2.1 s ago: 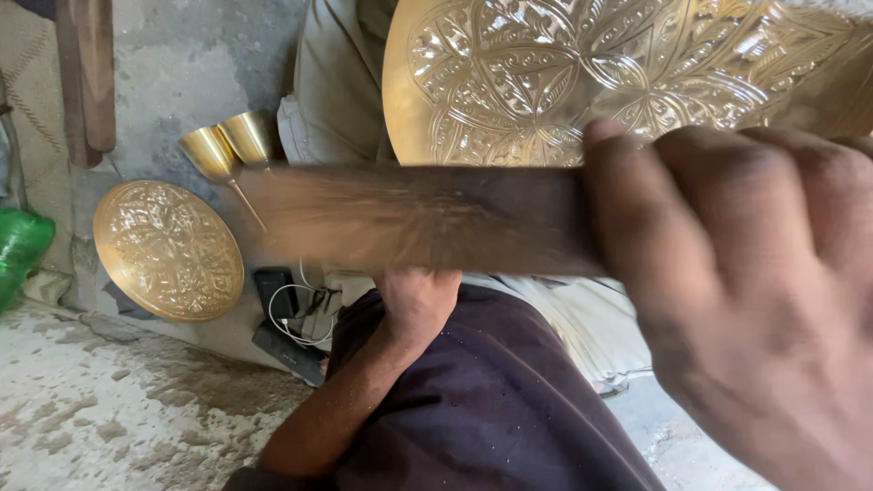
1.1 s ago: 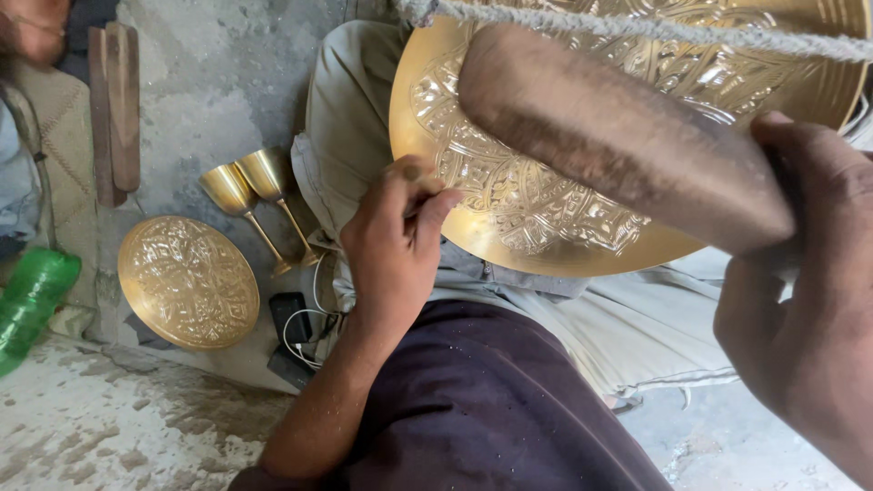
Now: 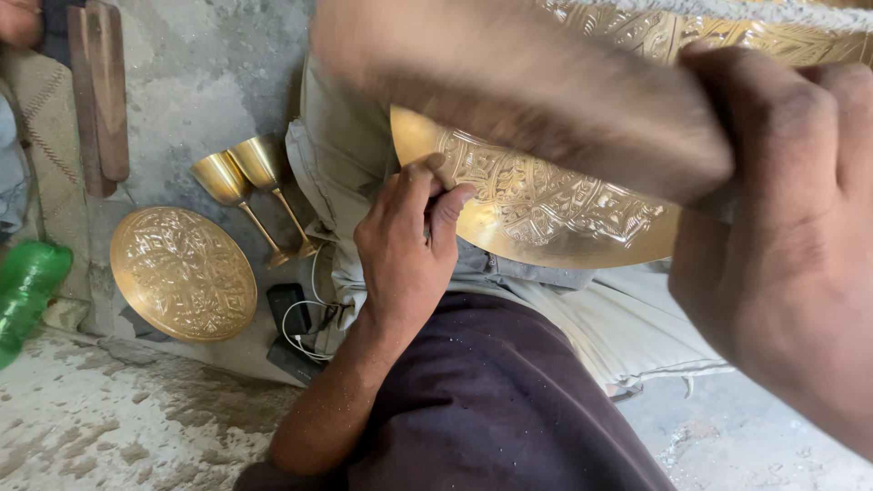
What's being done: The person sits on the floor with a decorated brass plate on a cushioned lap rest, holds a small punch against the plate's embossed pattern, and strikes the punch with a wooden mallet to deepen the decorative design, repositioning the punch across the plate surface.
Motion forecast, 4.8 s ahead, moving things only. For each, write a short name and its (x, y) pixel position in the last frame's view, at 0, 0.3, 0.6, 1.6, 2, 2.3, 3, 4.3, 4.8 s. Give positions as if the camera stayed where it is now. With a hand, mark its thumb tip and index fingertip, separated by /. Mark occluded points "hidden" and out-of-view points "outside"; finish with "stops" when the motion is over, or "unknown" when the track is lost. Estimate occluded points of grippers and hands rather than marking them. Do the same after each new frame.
flat wooden mallet: (573, 109) (559, 107) (589, 171) (575, 191) (554, 203) (552, 229) (578, 223) (558, 157) (541, 183)
small metal punch: (439, 170) (437, 181) (431, 220) (438, 230) (436, 246) (438, 249) (443, 253) (426, 220) (430, 232)
left hand: (471, 187)/(441, 182) (468, 194)/(443, 189) (465, 199)/(443, 199) (467, 222)/(446, 231) (467, 228)/(442, 241) (468, 229)/(444, 235) (480, 232)/(454, 219) (466, 198)/(442, 196) (454, 215)/(440, 224)
right hand: (729, 158)/(702, 64) (726, 153)/(690, 58) (705, 191)/(662, 109) (675, 176)/(633, 93) (677, 217)/(640, 132) (677, 222)/(630, 138) (670, 239)/(627, 149) (715, 184)/(662, 83) (685, 185)/(619, 106)

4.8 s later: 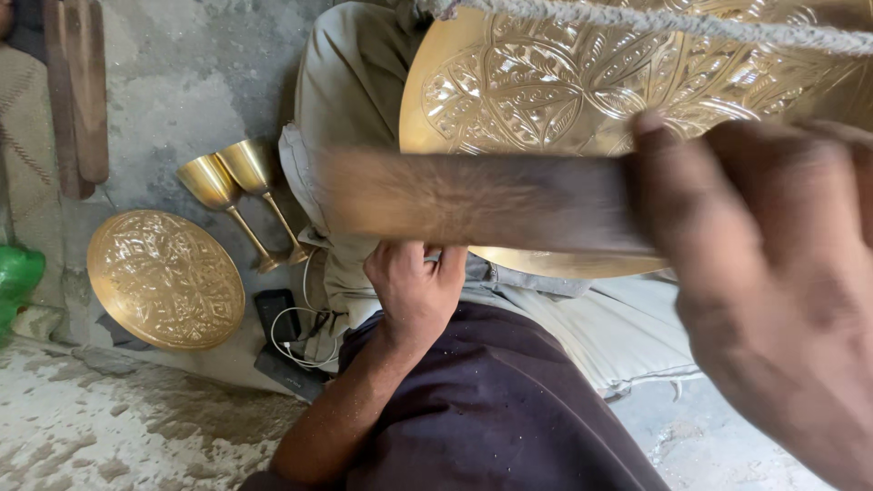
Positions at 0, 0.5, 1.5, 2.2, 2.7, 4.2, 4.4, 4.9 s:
flat wooden mallet: (559, 205) (571, 224) (658, 258) (707, 182) (726, 198) (658, 252) (657, 206) (646, 155)
small metal punch: (433, 244) (435, 253) (382, 216) (453, 180) (520, 189) (536, 188) (506, 173) (453, 183)
left hand: (458, 228)/(445, 236) (454, 239)/(440, 246) (424, 220)/(399, 201) (485, 200)/(456, 182) (517, 213)/(518, 181) (519, 216)/(537, 174) (507, 203)/(503, 158) (472, 201)/(448, 196)
right hand: (702, 211)/(642, 133) (668, 224)/(617, 144) (788, 291)/(779, 209) (727, 263)/(803, 184) (745, 268)/(794, 200) (693, 325)/(716, 262) (730, 277)/(755, 206) (720, 218)/(743, 149)

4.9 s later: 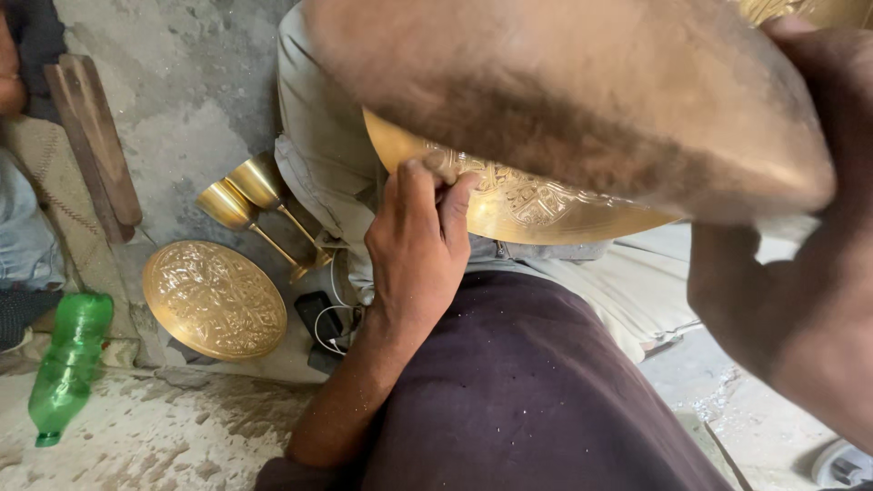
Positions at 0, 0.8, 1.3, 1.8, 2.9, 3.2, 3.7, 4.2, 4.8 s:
flat wooden mallet: (628, 109) (675, 131) (566, 165) (601, 168) (727, 89) (681, 171) (703, 166) (590, 149) (653, 98)
small metal punch: (442, 169) (489, 154) (434, 217) (431, 232) (495, 160) (510, 162) (436, 177) (454, 172) (474, 168)
left hand: (465, 184)/(439, 183) (496, 179)/(487, 145) (467, 205)/(441, 209) (456, 203)/(436, 201) (508, 187)/(485, 161) (513, 188)/(505, 148) (480, 180)/(453, 182) (479, 193)/(451, 183) (504, 188)/(470, 184)
right hand: (724, 163)/(734, 85) (751, 157)/(749, 99) (673, 158)/(618, 81) (722, 142)/(693, 66) (788, 168)/(788, 69) (787, 196)/(774, 128) (799, 225)/(800, 143) (716, 174)/(686, 57) (772, 162)/(742, 59)

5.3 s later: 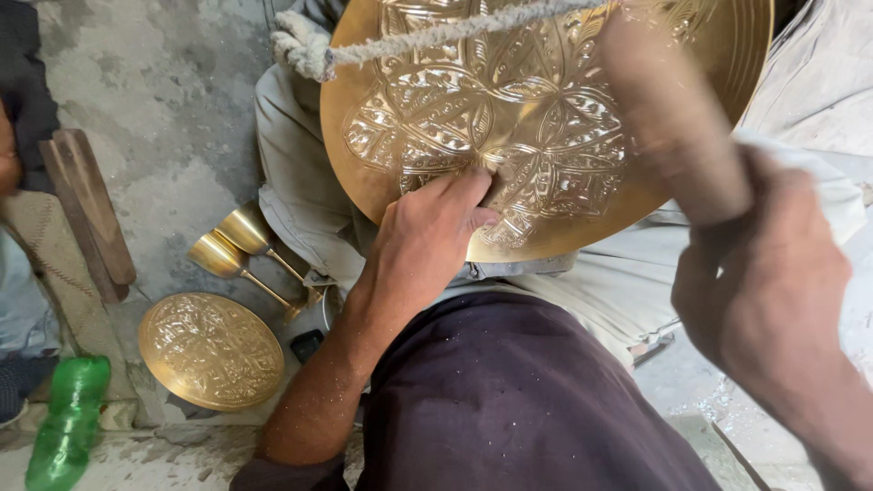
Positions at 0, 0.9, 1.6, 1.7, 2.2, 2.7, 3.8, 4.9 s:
flat wooden mallet: (696, 157) (682, 264) (641, 212) (640, 175) (632, 166) (599, 166) (503, 227) (606, 192)
small metal punch: (488, 177) (511, 175) (494, 190) (481, 182) (456, 188) (451, 208) (435, 257) (454, 214)
left hand: (494, 212)/(485, 186) (506, 202)/(513, 170) (494, 214)/(490, 185) (482, 209)/(473, 184) (476, 210)/(453, 181) (470, 215)/(446, 197) (455, 243)/(440, 242) (480, 221)/(459, 196)
right hand: (715, 217)/(724, 146) (643, 311)/(700, 267) (696, 232)/(679, 183) (696, 208)/(683, 143) (733, 200)/(699, 116) (694, 154)/(658, 106) (588, 210)/(543, 155) (697, 224)/(671, 165)

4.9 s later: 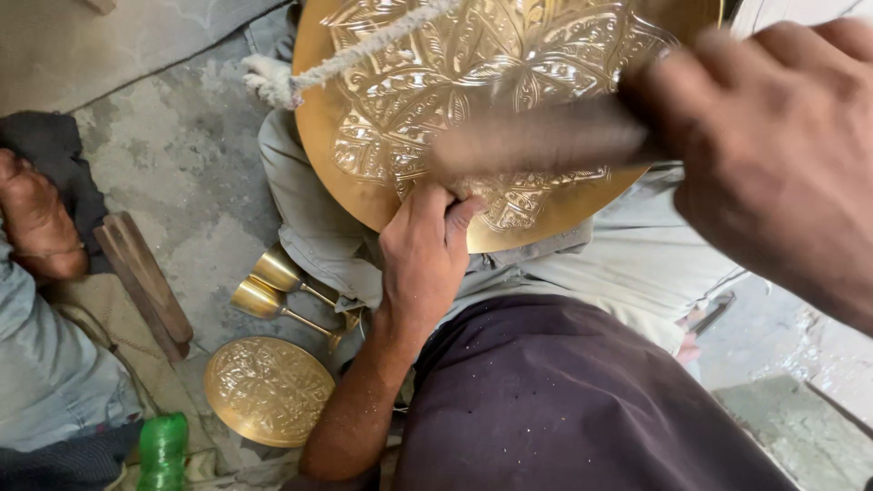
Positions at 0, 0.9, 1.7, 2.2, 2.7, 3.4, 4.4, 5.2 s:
flat wooden mallet: (600, 134) (672, 241) (727, 174) (692, 78) (583, 82) (566, 59) (573, 24) (558, 100)
small metal punch: (456, 198) (537, 201) (508, 180) (448, 193) (455, 189) (451, 189) (441, 185) (437, 194)
left hand: (483, 198)/(457, 179) (509, 198)/(538, 192) (490, 208)/(506, 168) (476, 194)/(449, 171) (482, 188)/(457, 177) (480, 195)/(448, 186) (469, 190)/(437, 172) (464, 193)/(434, 171)
right hand: (706, 142)/(661, 87) (693, 276)/(702, 227) (686, 237)/(713, 187) (747, 116)/(754, 38) (699, 46)/outside (698, 49)/outside (667, 59)/outside (664, 74)/outside

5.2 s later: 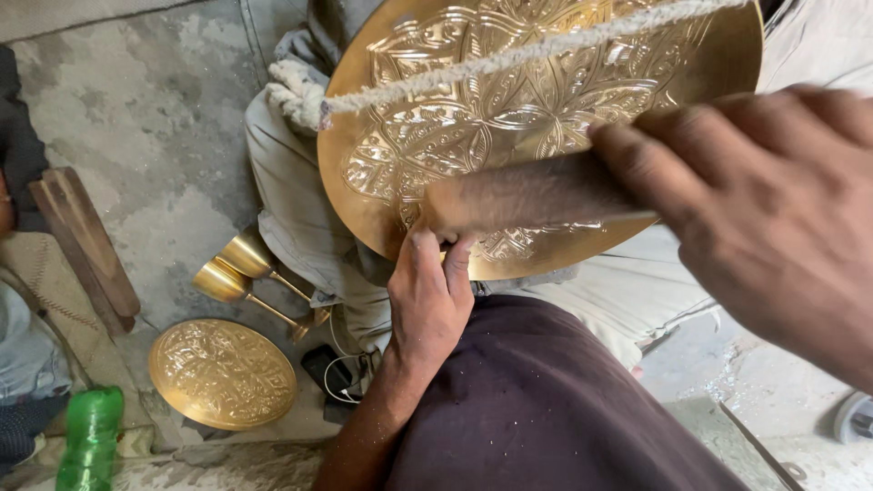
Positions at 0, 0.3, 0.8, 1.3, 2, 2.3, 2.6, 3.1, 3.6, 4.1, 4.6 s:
flat wooden mallet: (580, 187) (587, 174) (621, 185) (566, 188) (576, 180) (564, 216) (584, 184) (543, 197) (560, 185) (554, 189) (583, 149)
small metal punch: (445, 237) (444, 229) (428, 246) (439, 241) (440, 238) (442, 248) (428, 244) (431, 247) (434, 243) (431, 244) (426, 239)
left hand: (470, 239)/(445, 215) (469, 238)/(447, 219) (457, 247)/(436, 234) (468, 249)/(444, 239) (463, 250)/(436, 226) (462, 250)/(438, 227) (452, 249)/(431, 236) (451, 244)/(426, 235) (456, 245)/(429, 236) (454, 245)/(426, 235) (451, 245)/(425, 229)
right hand: (677, 189)/(649, 114) (700, 187)/(648, 129) (699, 194)/(663, 135) (680, 198)/(618, 128) (662, 180)/(618, 133) (645, 202)/(600, 172) (664, 188)/(616, 140) (645, 180)/(588, 136) (662, 169)/(602, 129) (650, 178)/(607, 119) (635, 184)/(590, 126)

